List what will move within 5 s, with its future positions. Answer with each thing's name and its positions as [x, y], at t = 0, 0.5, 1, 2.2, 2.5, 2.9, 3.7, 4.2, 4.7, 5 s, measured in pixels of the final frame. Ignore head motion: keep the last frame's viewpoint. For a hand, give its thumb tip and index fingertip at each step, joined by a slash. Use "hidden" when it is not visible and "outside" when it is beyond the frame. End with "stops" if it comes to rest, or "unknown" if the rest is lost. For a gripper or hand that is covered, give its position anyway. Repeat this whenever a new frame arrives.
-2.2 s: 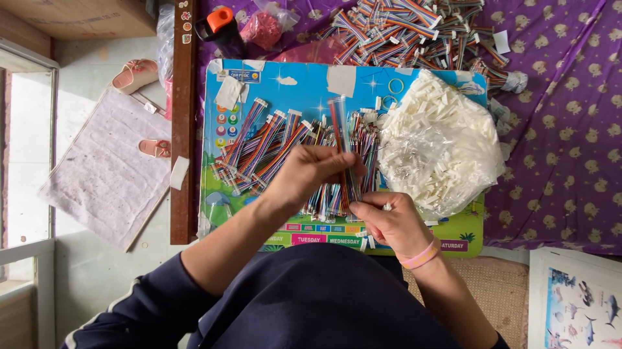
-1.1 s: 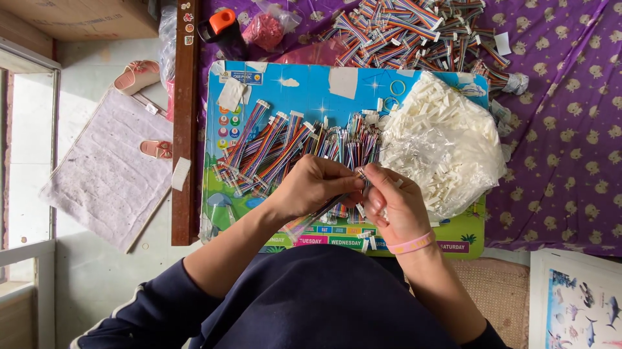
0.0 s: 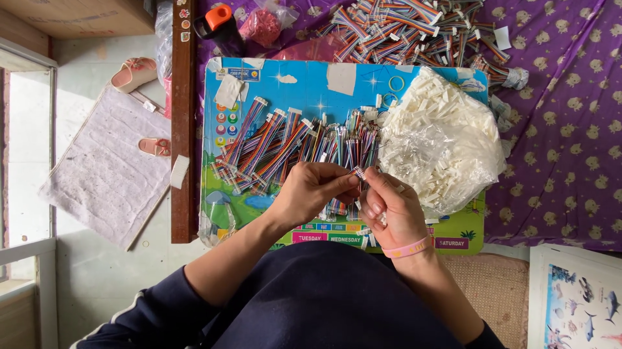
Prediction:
multicolored ribbon cable: [328, 199] [324, 215] [318, 209] [297, 208] stops
left hand: [357, 179]/[358, 186] [357, 202]/[358, 208] [353, 197]/[353, 204] [346, 207]/[344, 211] [345, 207]/[342, 213] [344, 212]/[342, 216] [341, 212]/[339, 213] [341, 215]/[341, 214] [343, 212]/[340, 214] [342, 209]/[340, 212]
right hand: [368, 168]/[376, 197] [374, 185]/[364, 175] [363, 185]/[353, 180] [364, 201]/[353, 192] [363, 200]/[351, 191] [360, 206]/[350, 197] stops

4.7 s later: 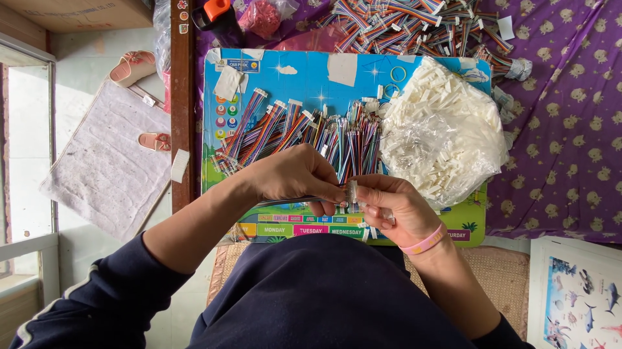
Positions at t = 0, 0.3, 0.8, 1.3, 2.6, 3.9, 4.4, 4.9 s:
multicolored ribbon cable: [296, 200] [296, 200] [299, 201] [294, 205] [267, 151] stops
left hand: [344, 200]/[341, 203] [343, 198]/[341, 201] [348, 190]/[343, 203] [339, 195]/[333, 212] [327, 189]/[326, 190] [354, 124]/[348, 148] [347, 116]/[351, 131] [340, 137]/[342, 151]
right hand: [361, 195]/[351, 186] [358, 193]/[350, 189] [355, 186]/[351, 184] [345, 195]/[340, 195] [339, 196]/[353, 220] [347, 197]/[356, 221] [340, 207]/[349, 233] [343, 203]/[355, 234]

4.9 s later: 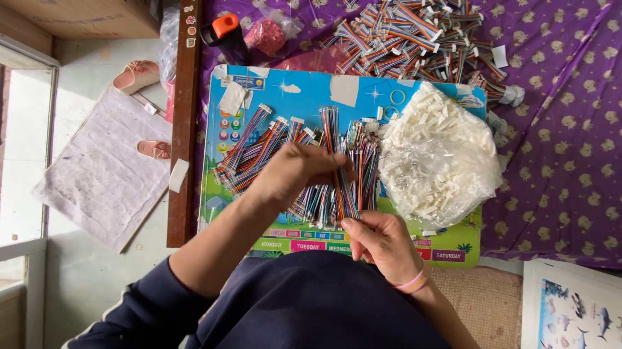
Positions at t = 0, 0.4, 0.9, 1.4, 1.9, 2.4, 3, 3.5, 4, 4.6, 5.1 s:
multicolored ribbon cable: [339, 165] [329, 187] [328, 226] [328, 223] [326, 225] [322, 231] [317, 233] [314, 228] [308, 229] [305, 227] [303, 226]
handful of small white plastic connectors: hidden hidden hidden hidden [386, 224] [385, 229] [390, 234] [394, 239] [396, 241] [399, 244] [399, 245]
left hand: [344, 158]/[346, 171] [352, 144]/[352, 159] [367, 201]/[365, 209] [365, 207]/[365, 210] [365, 207]/[363, 211] [366, 210]/[364, 218] [355, 223]/[356, 227] [355, 218]/[358, 222] [354, 228]/[353, 229] [352, 233]/[352, 235] [352, 233]/[350, 234]
right hand: [345, 222]/[356, 254] [349, 223]/[347, 243] [375, 184]/[368, 199] [373, 185]/[368, 205] [375, 184]/[369, 213] [373, 186]/[372, 214] [372, 202]/[361, 189] [367, 212]/[358, 209] [375, 215]/[363, 207] [366, 224]/[358, 213] [365, 225]/[358, 214]

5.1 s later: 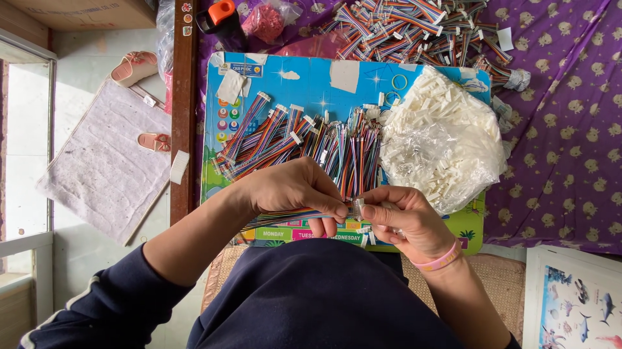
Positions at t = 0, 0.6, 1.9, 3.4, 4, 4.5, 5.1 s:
multicolored ribbon cable: [299, 213] [297, 214] [299, 208] [236, 118] stops
multicolored ribbon cable: hidden hidden hidden [365, 148] [344, 154] [336, 162] [328, 211]
left hand: [349, 219]/[347, 221] [347, 215]/[346, 217] [345, 195]/[341, 212] [363, 186]/[357, 196] [365, 162]/[349, 186] [340, 116]/[343, 135] [371, 189]/[368, 201]
right hand: [363, 212]/[356, 201] [361, 210]/[355, 201] [354, 197]/[353, 193] [359, 203]/[362, 221] [347, 211]/[362, 233] [346, 217]/[362, 240] [373, 169]/[360, 172]

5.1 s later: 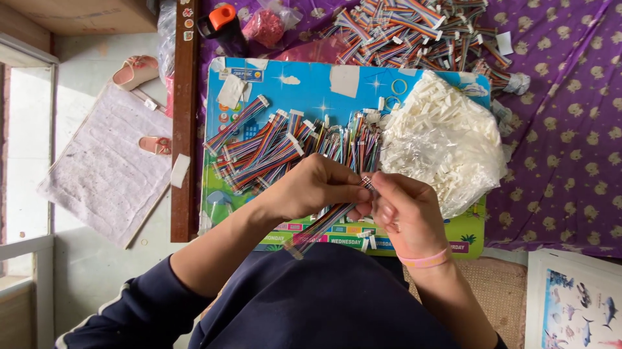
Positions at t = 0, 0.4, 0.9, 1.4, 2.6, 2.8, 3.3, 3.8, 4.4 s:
multicolored ribbon cable: [328, 217] [327, 218] [322, 207] [317, 221] [300, 217] [299, 217] [299, 218] [300, 221] [302, 212]
handful of small white plastic connectors: hidden [387, 217] [392, 217] [390, 229] [392, 230] [392, 231] [391, 230] [390, 212] [388, 213]
left hand: [371, 196]/[369, 208] [370, 200]/[368, 206] [356, 184]/[358, 197] [357, 216]/[361, 221] [351, 216]/[348, 221] [347, 217]/[345, 221] [346, 218]/[344, 222] [352, 217]/[346, 228] [352, 209]/[346, 224]
right hand: [374, 175]/[361, 178] [375, 184]/[368, 189] [381, 197]/[367, 177] [368, 211]/[355, 189] [364, 203]/[353, 192] [364, 210]/[355, 197] [358, 211]/[350, 203] [356, 211]/[353, 204] [358, 210]/[357, 204]

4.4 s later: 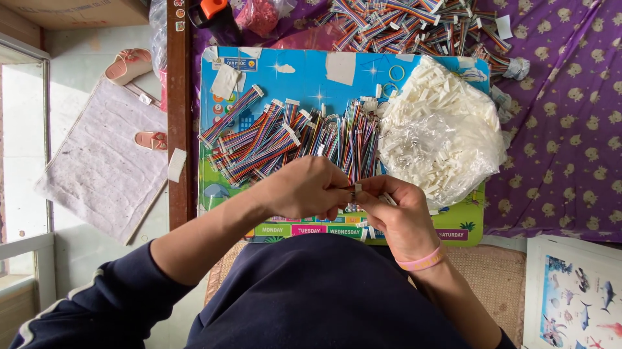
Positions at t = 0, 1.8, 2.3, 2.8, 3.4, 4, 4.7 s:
multicolored ribbon cable: [301, 202] [285, 159] stops
multicolored ribbon cable: hidden hidden hidden [363, 158] [352, 158] [359, 143] [335, 169]
right hand: [357, 198]/[356, 192] [362, 191]/[371, 193] [382, 185]/[376, 188] [363, 202]/[370, 220] [364, 200]/[373, 213] [357, 199]/[363, 219] [353, 211]/[351, 222]

